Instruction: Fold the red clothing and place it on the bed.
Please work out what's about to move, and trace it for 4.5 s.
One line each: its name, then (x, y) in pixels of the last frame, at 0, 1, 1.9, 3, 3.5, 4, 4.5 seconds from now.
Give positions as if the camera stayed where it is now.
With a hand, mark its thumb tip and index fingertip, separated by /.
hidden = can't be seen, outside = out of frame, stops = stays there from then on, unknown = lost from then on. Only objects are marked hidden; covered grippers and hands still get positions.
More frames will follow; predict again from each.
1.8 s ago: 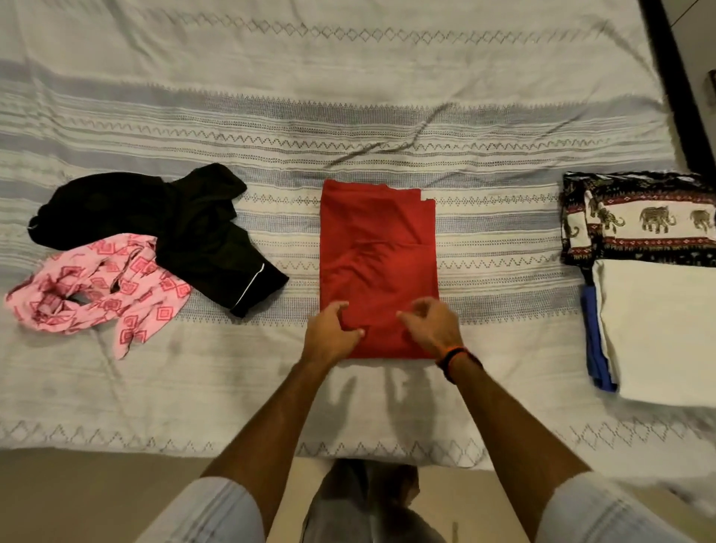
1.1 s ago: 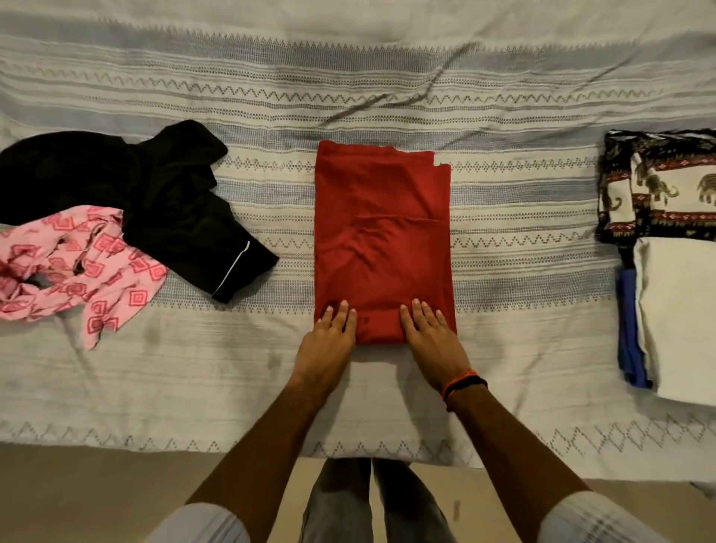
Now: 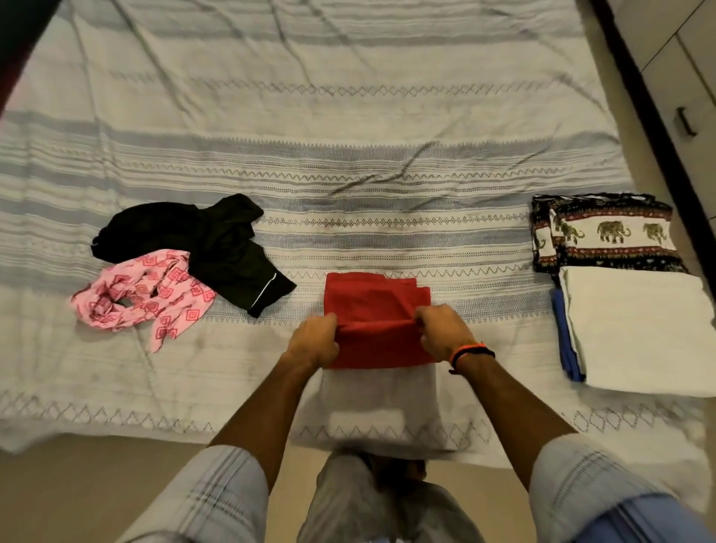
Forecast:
red garment: (378, 320) (374, 300) (373, 304) (412, 300) (538, 324) (638, 335) (681, 325)
left hand: (328, 343)/(331, 332) (376, 317)/(349, 272) (354, 306)/(313, 295) (387, 297)/(368, 289) (525, 328)/(497, 314) (633, 333)/(594, 320) (677, 319)/(636, 309)
right hand: (428, 332)/(418, 323) (375, 302)/(397, 275) (398, 302)/(430, 288) (447, 296)/(460, 292) (599, 320)/(604, 311) outside/(714, 326) outside

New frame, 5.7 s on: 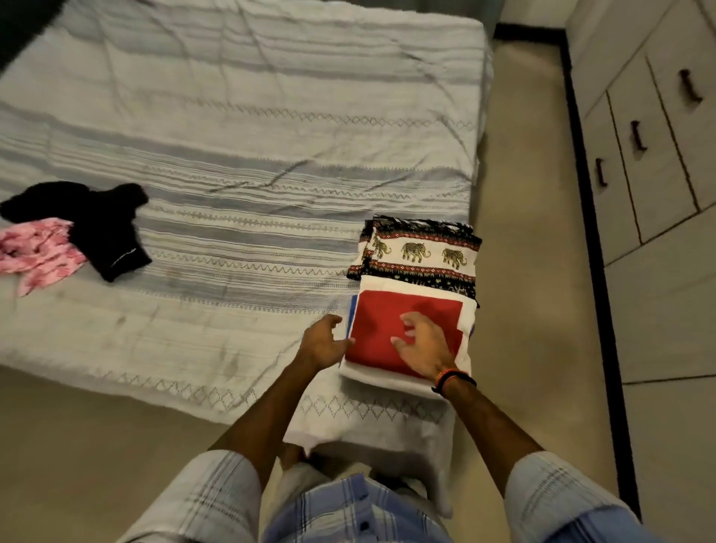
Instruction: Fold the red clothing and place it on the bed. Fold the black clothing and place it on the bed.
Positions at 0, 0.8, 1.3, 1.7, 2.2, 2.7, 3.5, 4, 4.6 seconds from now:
black shorts with white piping: (92, 216) (92, 216) (92, 216) (92, 216) (83, 214) (36, 201) (39, 195) (44, 146) (72, 159)
left hand: (355, 341)/(338, 319) (69, 326)/(63, 317) (19, 272)/(15, 272) (66, 247)/(66, 248) (74, 237)/(81, 248) (20, 207)/(32, 205) outside outside outside
right hand: (393, 341)/(401, 318) (123, 300)/(133, 282) (62, 252)/(71, 238) (99, 241)/(111, 235) (79, 237)/(76, 233) (9, 216)/(7, 214) outside outside outside/(13, 92)

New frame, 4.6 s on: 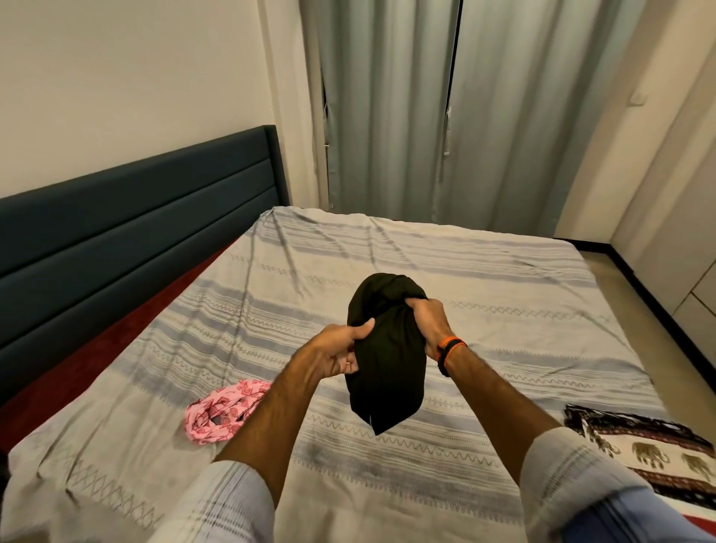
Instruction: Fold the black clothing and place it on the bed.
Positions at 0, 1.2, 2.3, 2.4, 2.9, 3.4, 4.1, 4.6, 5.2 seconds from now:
black shorts with white piping: (387, 347) (390, 389) (387, 380) (384, 385) (378, 390) (379, 370) (385, 357) (383, 371) (382, 350)
left hand: (376, 324)/(374, 338) (390, 304)/(390, 284) (377, 297)/(377, 288) (387, 289)/(384, 284) (384, 305)/(374, 301) (358, 323)/(357, 309) (290, 306)/(297, 299) (299, 289)/(309, 287) (323, 295)/(309, 288)
right hand: (404, 302)/(401, 304) (391, 336)/(396, 319) (395, 276)/(405, 266) (390, 289)/(391, 279) (410, 269)/(394, 265) (417, 265)/(403, 259) (479, 281)/(473, 276) (477, 294)/(467, 288) (462, 287)/(466, 280)

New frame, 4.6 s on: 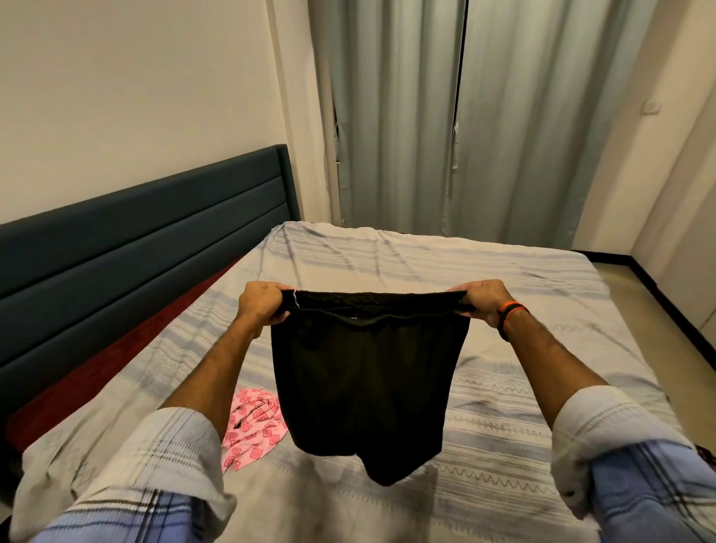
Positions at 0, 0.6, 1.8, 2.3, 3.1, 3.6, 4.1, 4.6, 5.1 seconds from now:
black shorts with white piping: (369, 378) (369, 358) (360, 373) (367, 371) (375, 363) (390, 364) (423, 389) (440, 399) (444, 349)
left hand: (282, 296)/(292, 294) (303, 301)/(292, 295) (358, 296)/(342, 301) (345, 265)/(375, 287) (368, 305)/(354, 291) (389, 306)/(381, 291) (417, 316)/(395, 302) (426, 335)/(418, 330) (426, 288)/(419, 282)
right hand: (457, 301)/(447, 295) (440, 294)/(447, 287) (367, 289)/(376, 293) (359, 302)/(357, 300) (406, 278)/(398, 268) (439, 294)/(438, 289) (470, 306)/(476, 305) (491, 323)/(491, 331) (487, 280)/(491, 280)

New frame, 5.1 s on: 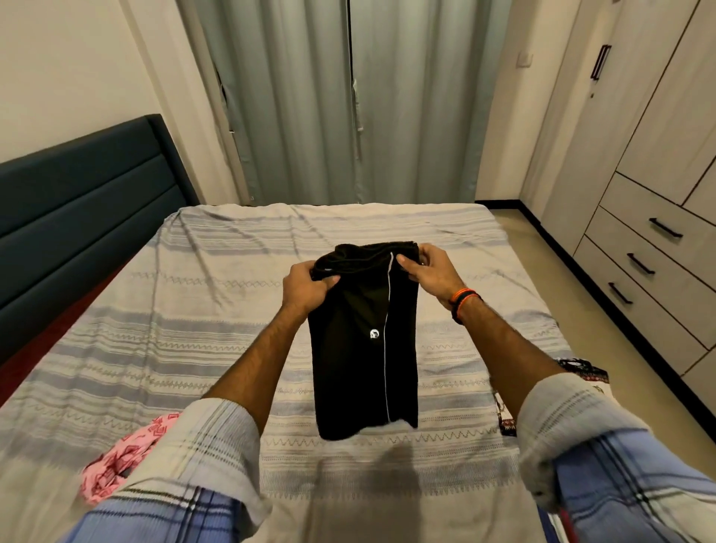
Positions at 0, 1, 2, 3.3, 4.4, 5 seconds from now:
black shorts with white piping: (365, 339) (360, 463) (360, 467) (363, 456) (463, 540) (465, 508)
left hand: (337, 277)/(329, 271) outside (339, 498)/(332, 496) (336, 452)/(323, 444) outside/(412, 523) outside/(397, 523)
right hand: (398, 258)/(403, 256) (411, 538)/(417, 534) (397, 486)/(401, 479) (381, 444)/(393, 436) outside/(524, 528) outside/(489, 517)

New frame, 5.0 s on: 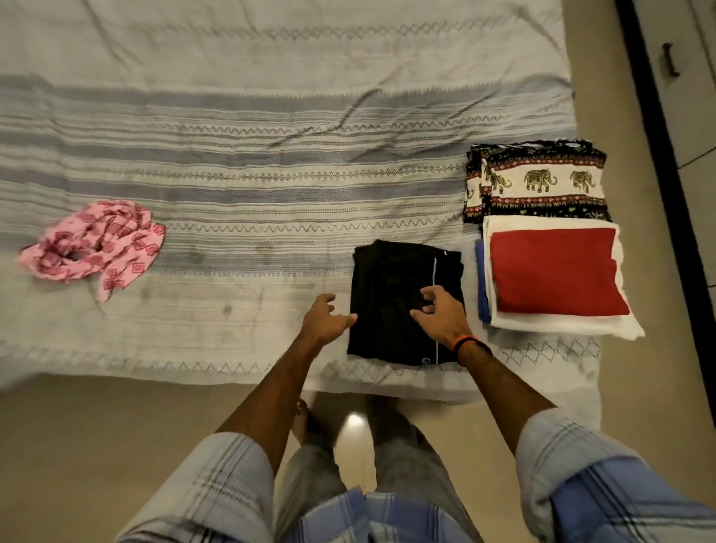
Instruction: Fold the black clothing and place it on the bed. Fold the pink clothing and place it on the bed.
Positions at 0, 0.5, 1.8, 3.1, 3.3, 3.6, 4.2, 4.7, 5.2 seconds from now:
pink patterned pants: (96, 245) (96, 245) (120, 249) (96, 234) (55, 214) (18, 173) outside outside outside
left hand: (357, 317)/(333, 297) (199, 347)/(188, 332) (33, 251)/(36, 251) outside outside outside unknown
right hand: (412, 314)/(423, 292) (268, 326)/(281, 301) (81, 227)/(90, 220) outside outside outside outside outside unknown

